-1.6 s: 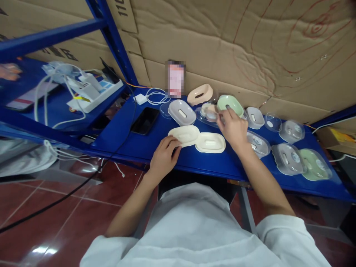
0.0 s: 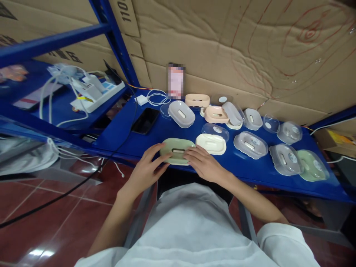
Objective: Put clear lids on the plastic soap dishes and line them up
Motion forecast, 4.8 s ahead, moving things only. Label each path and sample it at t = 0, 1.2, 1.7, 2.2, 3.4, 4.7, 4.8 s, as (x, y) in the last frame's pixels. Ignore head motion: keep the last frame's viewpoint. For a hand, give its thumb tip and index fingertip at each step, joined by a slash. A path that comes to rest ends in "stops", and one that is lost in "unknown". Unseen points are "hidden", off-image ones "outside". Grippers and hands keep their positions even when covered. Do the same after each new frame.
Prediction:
green soap dish tray: (177, 151) (185, 147) (183, 146) (185, 146) (281, 134) (285, 123) (277, 125)
clear soap dish lid: (215, 132) (186, 144) (183, 144) (185, 144) (282, 132) (286, 121) (278, 123)
left hand: (166, 163)/(172, 156) (180, 157)/(178, 142) (178, 156)/(176, 144) (178, 157)/(179, 144) (180, 157)/(183, 153) stops
right hand: (190, 163)/(181, 158) (203, 154)/(195, 147) (194, 157)/(185, 147) (193, 159)/(188, 144) (276, 140)/(296, 134) (279, 128)/(298, 120) (274, 129)/(290, 121)

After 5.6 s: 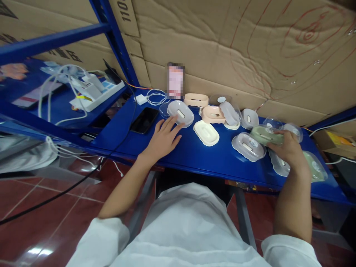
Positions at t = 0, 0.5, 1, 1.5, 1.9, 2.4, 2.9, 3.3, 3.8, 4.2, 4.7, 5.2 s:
green soap dish tray: (266, 136) (252, 135) (255, 136) stops
clear soap dish lid: (268, 134) (253, 133) (256, 135) stops
grey soap dish tray: (181, 113) (181, 114) (186, 133) (191, 133) (187, 133) (187, 133) (191, 135) (192, 134) (191, 137) (191, 126) (191, 116) (188, 115)
cream soap dish base: (181, 115) (181, 115) (186, 135) (191, 143) (191, 143) (191, 143) (191, 143) (191, 143) (191, 143) (191, 143) (190, 134) (188, 130)
left hand: (179, 136)/(185, 125) (175, 125)/(183, 119) (185, 142)/(186, 139) (193, 136)/(192, 126) (183, 90)/(175, 78) (187, 98)/(187, 91) (195, 131)/(192, 129) (196, 133)/(194, 131) (194, 141)/(197, 136) (193, 132)/(196, 127) (190, 120)/(193, 115) (189, 123)/(188, 119)
right hand: (268, 143)/(273, 134) (260, 143)/(261, 136) (240, 152)/(234, 145) (202, 145)/(200, 130) (202, 145)/(199, 130) (202, 143)/(200, 131) (205, 143)/(201, 132) (207, 139)/(202, 129) (209, 138)/(203, 131) (211, 136)/(207, 128) (201, 144)/(197, 138) (207, 139)/(202, 130)

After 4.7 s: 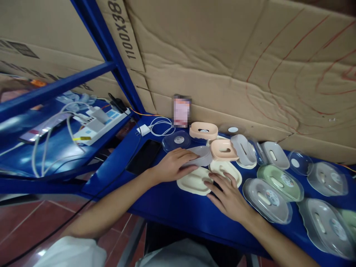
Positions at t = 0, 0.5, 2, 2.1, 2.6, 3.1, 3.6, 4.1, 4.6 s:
grey soap dish tray: (197, 156) (194, 152) (201, 175) (199, 175) (199, 176) (200, 175) (201, 175) (201, 175) (178, 146)
cream soap dish base: (195, 181) (194, 178) (201, 176) (199, 176) (200, 176) (200, 176) (200, 177) (201, 177) (178, 149)
clear soap dish lid: (176, 141) (176, 141) (176, 141) (176, 141) (181, 142) (202, 172) (202, 172) (202, 172) (179, 144)
left hand: (196, 168)/(199, 159) (195, 168)/(194, 162) (198, 190)/(197, 178) (192, 163)/(195, 157) (184, 149)/(186, 141) (199, 180)/(202, 174) (201, 192)/(207, 178) (202, 191)/(207, 177) (180, 153)/(186, 146)
right hand: (209, 193)/(204, 184) (216, 185)/(210, 173) (209, 191)/(204, 181) (210, 191)/(204, 181) (210, 191)/(208, 175) (211, 190)/(213, 171) (213, 189)/(206, 177) (218, 189)/(207, 178) (215, 184)/(214, 167)

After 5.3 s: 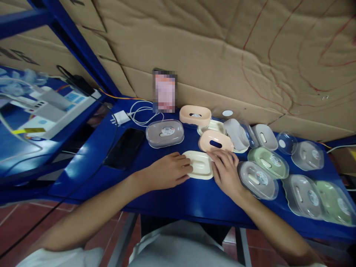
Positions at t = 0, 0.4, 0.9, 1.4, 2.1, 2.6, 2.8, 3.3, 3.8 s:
peach soap dish tray: (216, 142) (216, 142) (199, 154) (196, 158) (194, 160) stops
left hand: (188, 175)/(188, 174) (186, 171)/(191, 166) (186, 168)/(193, 162) (189, 172)/(190, 165) (190, 172)/(194, 166) (191, 175)/(193, 164) (190, 175)/(195, 164) (191, 174)/(192, 165) (191, 173)/(192, 165)
right hand: (215, 163)/(207, 153) (221, 160)/(214, 148) (205, 172)/(199, 164) (204, 173)/(199, 164) (204, 174)/(201, 159) (205, 175)/(202, 161) (208, 172)/(206, 157) (245, 125)/(249, 107) (231, 112)/(239, 103)

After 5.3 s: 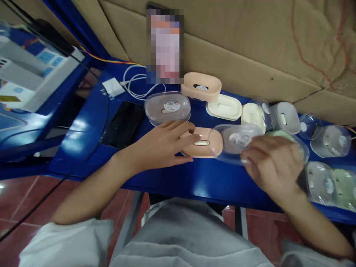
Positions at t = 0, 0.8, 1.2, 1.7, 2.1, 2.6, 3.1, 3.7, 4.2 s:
peach soap dish tray: (202, 142) (203, 150) (204, 147) (193, 144) (204, 134) (222, 130) stops
clear soap dish lid: (236, 142) (204, 147) (205, 145) (194, 141) (204, 131) (224, 127) stops
grey soap dish tray: (250, 114) (250, 114) (250, 114) (250, 114) (242, 142) (206, 168) (188, 156) (175, 149) (202, 166)
cream soap dish base: (224, 107) (224, 107) (224, 107) (224, 107) (224, 107) (224, 107) (226, 105) (235, 158) (204, 183)
left hand: (191, 155)/(199, 139) (194, 168)/(210, 137) (195, 163)/(211, 137) (181, 154)/(198, 134) (198, 147)/(207, 124) (220, 165)/(233, 141) (178, 171)/(183, 165) (161, 169)/(166, 160) (187, 184)/(193, 175)
right hand: (243, 150)/(243, 153) (205, 167)/(196, 154) (208, 164)/(205, 149) (213, 159)/(213, 140) (237, 157)/(246, 140) (210, 185)/(201, 177) (241, 118)/(238, 118) (251, 181)/(245, 174) (228, 178)/(230, 174)

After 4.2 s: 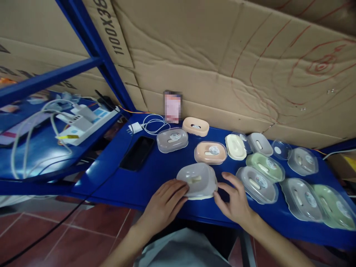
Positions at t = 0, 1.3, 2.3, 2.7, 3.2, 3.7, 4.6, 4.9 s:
grey soap dish tray: (196, 180) (202, 178) (193, 175) (193, 175) (194, 174) (192, 177) (192, 176) (175, 174)
cream soap dish base: (199, 196) (202, 179) (193, 176) (193, 176) (193, 175) (192, 178) (192, 178) (175, 176)
clear soap dish lid: (244, 142) (244, 142) (256, 142) (234, 142) (195, 172) (193, 174) (192, 174) (175, 173)
left hand: (185, 197)/(190, 189) (190, 194)/(199, 186) (184, 188)/(189, 183) (184, 188)/(188, 181) (182, 186)/(182, 163) (184, 190)/(185, 165) (183, 188)/(186, 167) (167, 186)/(166, 166)
right hand: (218, 190)/(217, 184) (210, 196)/(206, 182) (252, 144)/(256, 137) (230, 145)/(233, 136) (207, 189)/(200, 175) (202, 189)/(195, 175) (198, 193)/(191, 177) (209, 176)/(210, 157)

